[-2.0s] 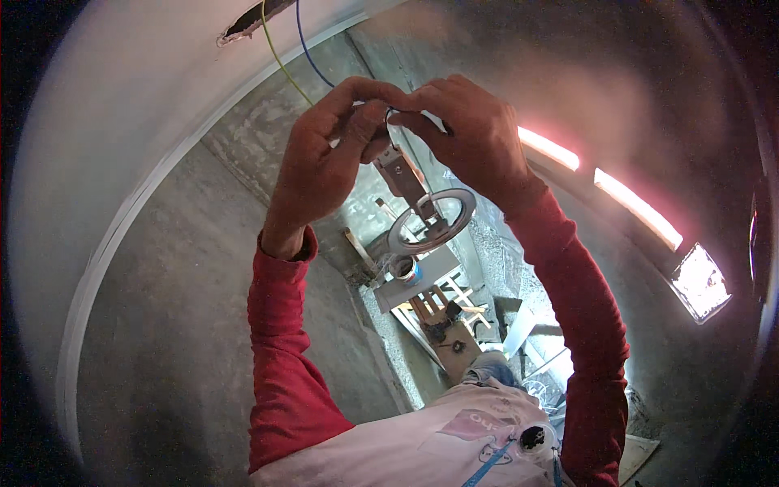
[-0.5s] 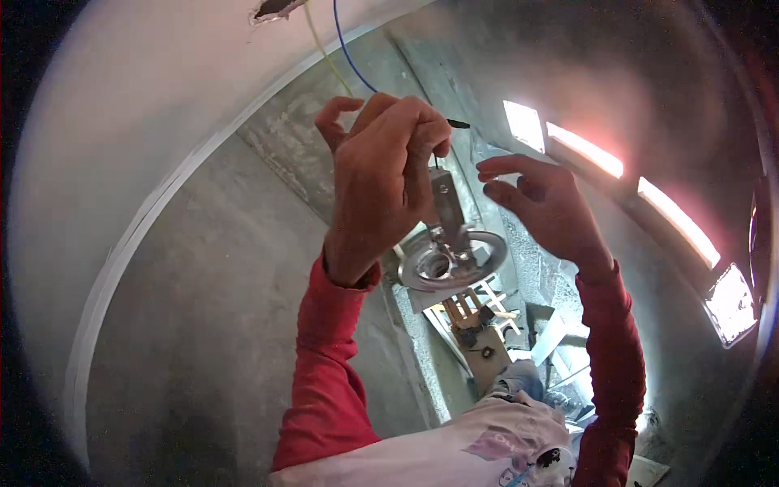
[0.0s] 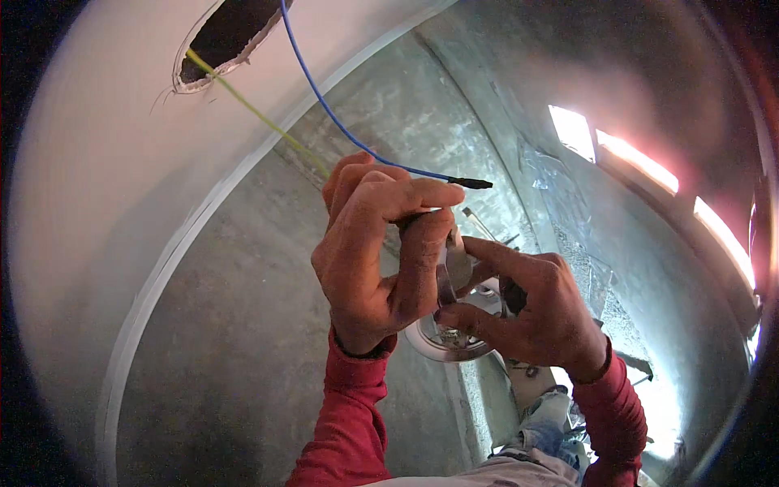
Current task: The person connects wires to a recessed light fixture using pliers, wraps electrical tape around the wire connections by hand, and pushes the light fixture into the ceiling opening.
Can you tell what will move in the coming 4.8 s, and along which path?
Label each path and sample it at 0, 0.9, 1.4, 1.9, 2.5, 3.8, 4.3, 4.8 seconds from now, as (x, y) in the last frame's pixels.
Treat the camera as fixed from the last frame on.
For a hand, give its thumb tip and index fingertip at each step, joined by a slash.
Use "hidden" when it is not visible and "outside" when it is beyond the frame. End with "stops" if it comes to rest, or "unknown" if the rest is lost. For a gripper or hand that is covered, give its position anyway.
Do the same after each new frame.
recessed light fixture with chrome ring: (453, 304) (398, 214) (396, 181) (388, 137) (418, 75) (418, 84) (419, 29) (412, 58)
blue wire: (335, 119) (302, 65) (306, 32) hidden hidden hidden hidden hidden
yellow-green wire: (259, 116) (288, 106) (284, 67) hidden hidden hidden hidden hidden
black electrical tape roll: (512, 296) (464, 172) (450, 107) hidden hidden hidden hidden hidden
left hand: (443, 211)/(431, 197) (287, 127)/(295, 75) (305, 93)/(326, 63) (260, 52)/(276, 28) outside outside (446, 215)/(281, 104) (345, 64)/(315, 53)
right hand: (451, 320)/(463, 242) (389, 210)/(404, 151) (372, 167)/(403, 121) (365, 110)/(356, 67) (363, 36)/(368, 25) (377, 11)/(381, 7) outside outside

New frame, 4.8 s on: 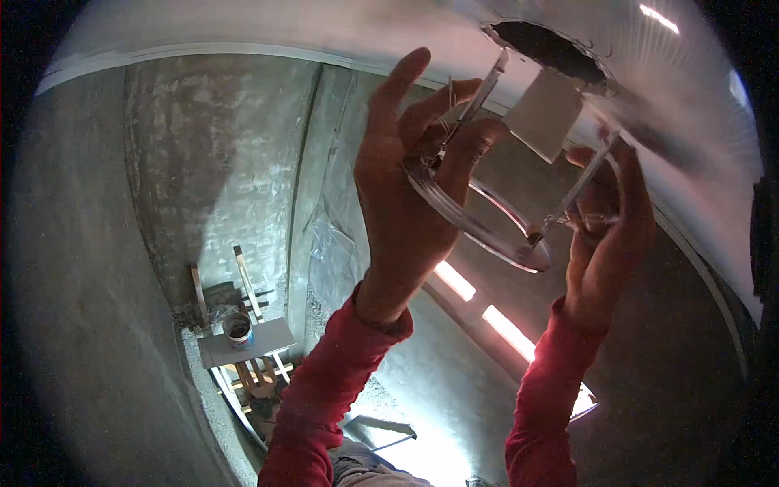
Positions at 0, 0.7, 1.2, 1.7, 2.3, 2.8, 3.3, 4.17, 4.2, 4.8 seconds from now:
recessed light fixture with chrome ring: (514, 164) (518, 126) (520, 125) (516, 134) (539, 136) (537, 137) (537, 137) (549, 157) (553, 159) (513, 129)
black electrical tape roll: hidden (579, 243) (585, 237) (581, 244) (588, 246) (586, 246) (586, 246) (557, 249) (555, 249) (533, 251)
left hand: (489, 121)/(440, 65) (485, 135)/(446, 77) (466, 166)/(431, 100) (468, 171)/(429, 118) (479, 167)/(450, 119) (481, 164)/(456, 111) (475, 163)/(462, 114) (473, 152)/(478, 106) (478, 149)/(484, 103) (456, 122)/(451, 82)
right hand: (627, 160)/(590, 136) (550, 185)/(602, 149) (563, 188)/(613, 157) (567, 194)/(607, 163) (566, 191)/(605, 161) (581, 192)/(615, 159) (579, 193)/(609, 159) (564, 218)/(595, 198) (566, 222)/(597, 203) (533, 189)/(570, 162)

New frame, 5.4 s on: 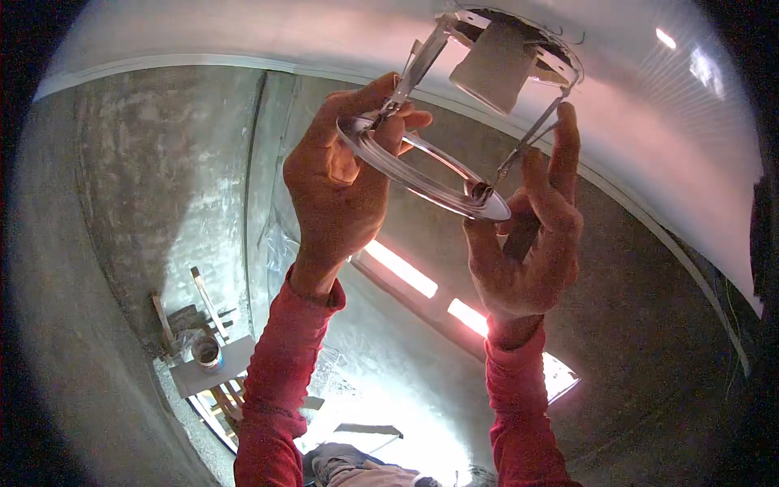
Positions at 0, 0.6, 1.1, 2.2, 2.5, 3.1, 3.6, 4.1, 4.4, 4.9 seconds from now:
recessed light fixture with chrome ring: (463, 119) (467, 125) (465, 128) (441, 127) (438, 125) (450, 133) (457, 136) (453, 128) (436, 123) (405, 98)
black electrical tape roll: (521, 237) (544, 232) (558, 227) (545, 226) (551, 226) (539, 237) hidden hidden hidden hidden
left hand: (401, 119)/(392, 84) (411, 131)/(405, 87) (415, 128)/(405, 86) (390, 121)/(382, 82) (390, 119)/(381, 82) (397, 130)/(387, 95) (398, 129)/(379, 82) (401, 116)/(382, 54) (397, 103)/(381, 34) (391, 75)/(347, 8)
right hand: (470, 181)/(527, 136) (494, 207)/(544, 161) (495, 214)/(546, 153) (472, 207)/(522, 152) (475, 202)/(528, 151) (476, 207)/(546, 155) (474, 173)/(532, 134) (486, 148)/(529, 110) (481, 134)/(541, 105) (438, 138)/(516, 91)

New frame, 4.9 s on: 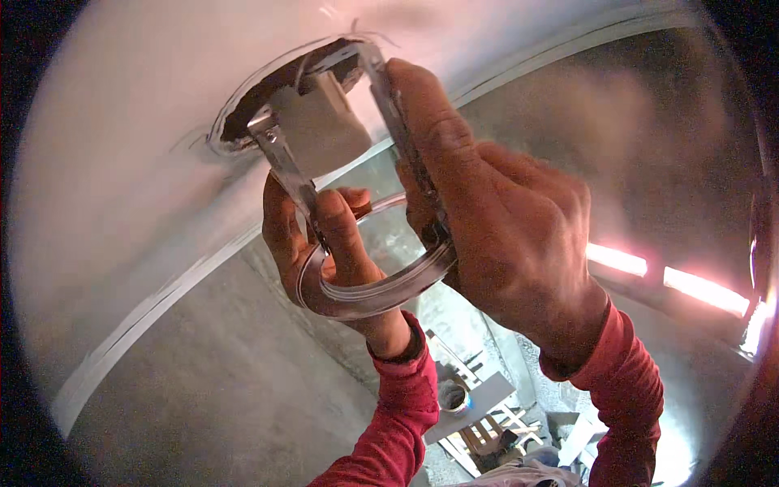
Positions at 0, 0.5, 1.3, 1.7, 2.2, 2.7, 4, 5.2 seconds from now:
recessed light fixture with chrome ring: (351, 195) (346, 192) (380, 173) (408, 172) (402, 159) (388, 140) (369, 124) (370, 102)
black electrical tape roll: hidden hidden hidden hidden hidden hidden (548, 173) (521, 145)
left hand: (332, 186)/(278, 165) (302, 154)/(278, 153) (326, 149)/(310, 144) (345, 145)/(319, 141) (357, 147)/(317, 138) (356, 137)/(316, 130) (367, 162)/(299, 148) (357, 147)/(325, 127)
right hand: (420, 189)/(414, 76) (403, 187)/(405, 67) (448, 142)/(421, 50) (454, 120)/(454, 58) (426, 95)/(411, 60) (416, 86)/(405, 42) (461, 127)/(447, 55) (461, 99)/(417, 38)

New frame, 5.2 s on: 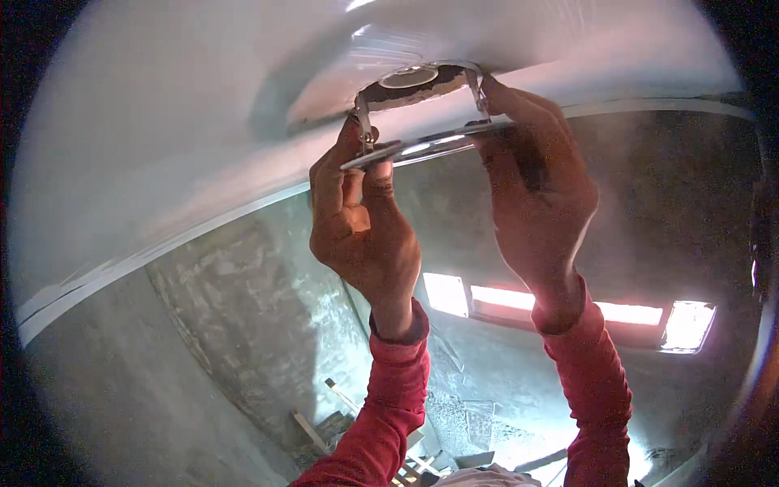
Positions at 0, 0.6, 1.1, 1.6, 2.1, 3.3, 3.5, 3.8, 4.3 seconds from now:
recessed light fixture with chrome ring: (421, 116) (421, 119) (421, 119) (421, 122) (417, 129) (418, 131) (417, 127) (421, 123) (405, 120)
black electrical tape roll: (531, 167) (532, 163) (531, 161) (528, 162) (524, 161) (512, 172) (519, 168) (542, 153) (539, 144)
left hand: (382, 151)/(356, 126) (385, 152)/(356, 124) (390, 144)/(354, 127) (385, 144)/(356, 123) (380, 135)/(353, 120) (379, 136)/(350, 122) (382, 139)/(353, 125) (379, 142)/(349, 122) (368, 142)/(338, 125)
right hand: (491, 133)/(491, 86) (486, 124)/(494, 84) (490, 127)/(493, 85) (491, 136)/(492, 88) (489, 126)/(486, 85) (490, 133)/(485, 80) (490, 123)/(485, 75) (484, 122)/(488, 83) (476, 115)/(475, 81)

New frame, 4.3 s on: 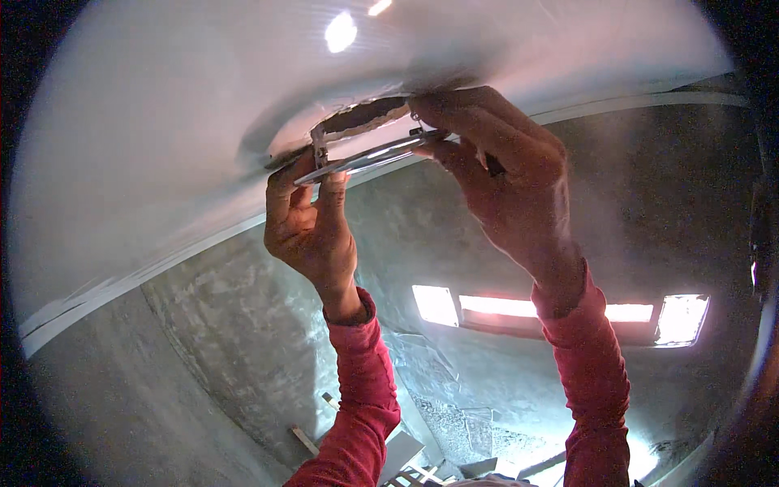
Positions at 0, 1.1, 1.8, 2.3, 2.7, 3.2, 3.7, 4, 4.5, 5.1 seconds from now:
recessed light fixture with chrome ring: (371, 149) (354, 133) (355, 137) (353, 135) (357, 132) (350, 123) (361, 128) hidden hidden hidden
left hand: (342, 168)/(314, 154) (325, 164)/(303, 155) (312, 156)/(280, 151) (305, 160)/(281, 177) (304, 153)/(279, 177) (312, 148)/(280, 174) (352, 172)/(297, 154) unknown
right hand: (434, 140)/(429, 110) (432, 109)/(453, 91) (437, 122)/(462, 112) (454, 108)/(482, 102) (443, 107)/(469, 102) (433, 106)/(460, 101) (457, 119)/(457, 104) (490, 122)/(497, 89) (339, 167)/(296, 108) (408, 128)/(339, 102)

